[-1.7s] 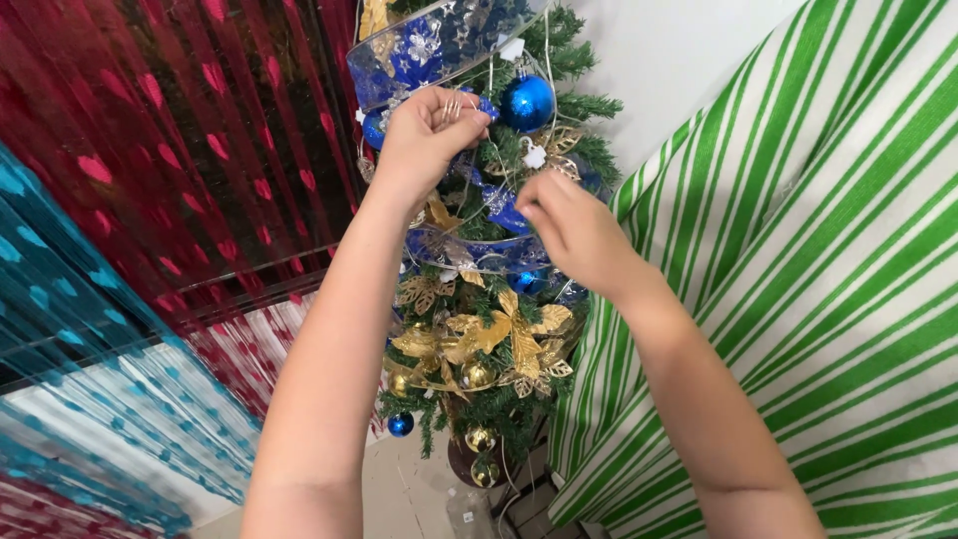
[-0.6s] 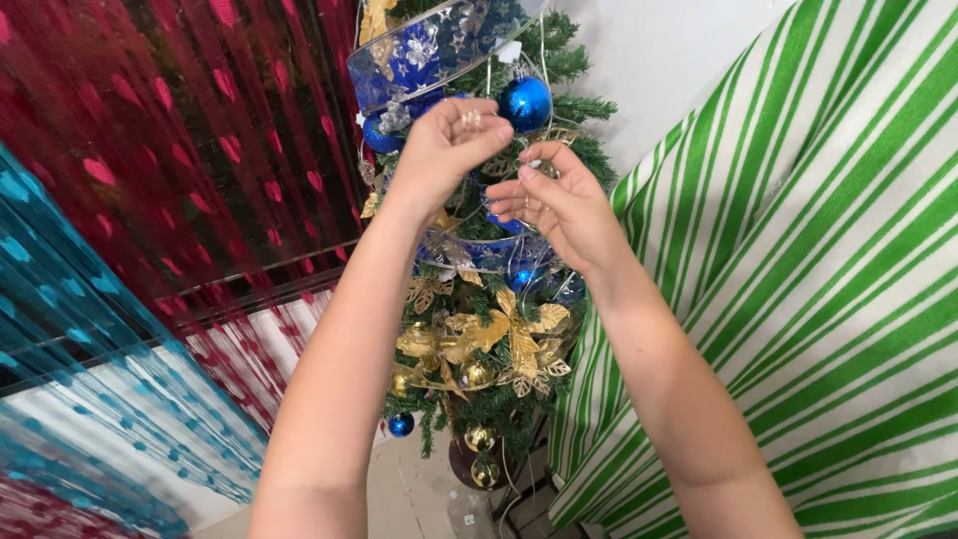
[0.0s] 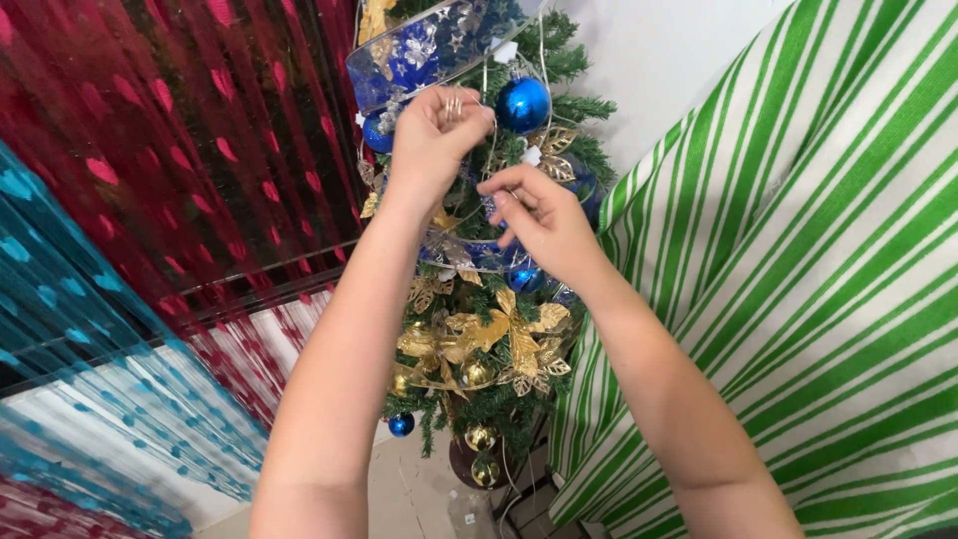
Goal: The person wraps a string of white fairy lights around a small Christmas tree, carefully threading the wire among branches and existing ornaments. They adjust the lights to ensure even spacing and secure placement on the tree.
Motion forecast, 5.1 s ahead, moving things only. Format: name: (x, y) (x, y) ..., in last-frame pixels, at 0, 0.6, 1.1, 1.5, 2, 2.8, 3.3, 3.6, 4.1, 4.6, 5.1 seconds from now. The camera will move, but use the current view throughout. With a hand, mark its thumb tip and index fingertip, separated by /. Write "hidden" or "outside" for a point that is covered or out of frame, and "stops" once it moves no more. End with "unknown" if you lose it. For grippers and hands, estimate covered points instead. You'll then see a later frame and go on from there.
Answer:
white fairy light string: (454, 109) (419, 89) (485, 148) (479, 139) (479, 119) (475, 109) (481, 154) (488, 120) (463, 119) (489, 125) (459, 115)
left hand: (485, 116)/(475, 97) (444, 80)/(439, 66) (484, 120)/(495, 127) (468, 98)/(475, 132) (462, 79)/(495, 95) (462, 70)/(494, 85) (483, 130)/(483, 165) (478, 88)/(507, 109) (451, 78)/(480, 87) (474, 91)/(509, 113) (441, 71)/(458, 92)
right hand: (497, 199)/(483, 188) (525, 252)/(508, 250) (500, 191)/(497, 184) (513, 199)/(509, 221) (491, 208)/(465, 209) (471, 234)/(464, 252) (561, 139)/(543, 158) (512, 152)/(494, 167) (493, 230)/(481, 242) (502, 163)/(492, 180) (546, 171)/(535, 183)

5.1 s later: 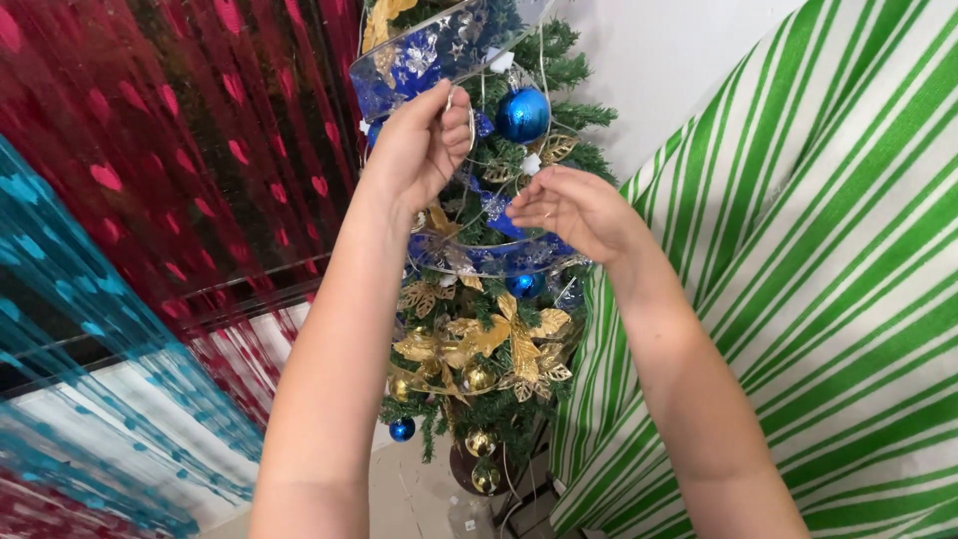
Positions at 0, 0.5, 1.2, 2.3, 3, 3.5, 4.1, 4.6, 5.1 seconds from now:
white fairy light string: (461, 123) (507, 155) (499, 150) (487, 112) (502, 124) (470, 121) (496, 131) (459, 116) (504, 154)
left hand: (443, 79)/(460, 100) (514, 119)/(512, 162) (494, 106)/(507, 155) (471, 71)/(505, 88) (497, 89)/(515, 121) (457, 76)/(487, 88) (488, 97)/(503, 126) (451, 68)/(471, 80) (506, 119)/(517, 158)
right hand: (546, 178)/(535, 190) (538, 121)/(528, 137) (525, 131)/(523, 146) (498, 178)/(489, 167) (511, 151)/(504, 160) (507, 194)/(490, 192) (507, 129)/(506, 114) (502, 235)/(494, 228) (537, 100)/(526, 114)

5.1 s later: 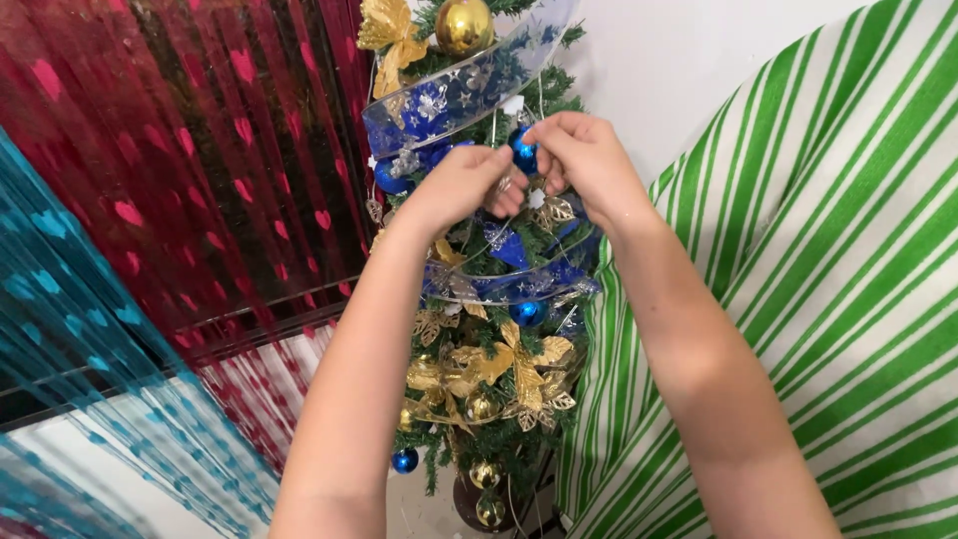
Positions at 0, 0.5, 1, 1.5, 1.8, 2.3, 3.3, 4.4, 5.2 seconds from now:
white fairy light string: (506, 180) (478, 157) (504, 163) (511, 165) (501, 154) (497, 174) (503, 172) (494, 174) (488, 168)
left hand: (507, 148)/(518, 183) (472, 115)/(493, 133) (508, 123)/(503, 160) (501, 102)/(499, 152) (485, 96)/(513, 160) (481, 112)/(516, 148) (506, 152)/(518, 154) (494, 146)/(485, 135) (476, 153)/(503, 169)
right hand: (537, 130)/(526, 142) (513, 204)/(496, 198) (514, 159)/(505, 160) (508, 162)/(504, 162) (524, 133)/(517, 162) (508, 137)/(504, 156) (519, 143)/(504, 152) (513, 143)/(507, 158) (507, 189)/(503, 166)

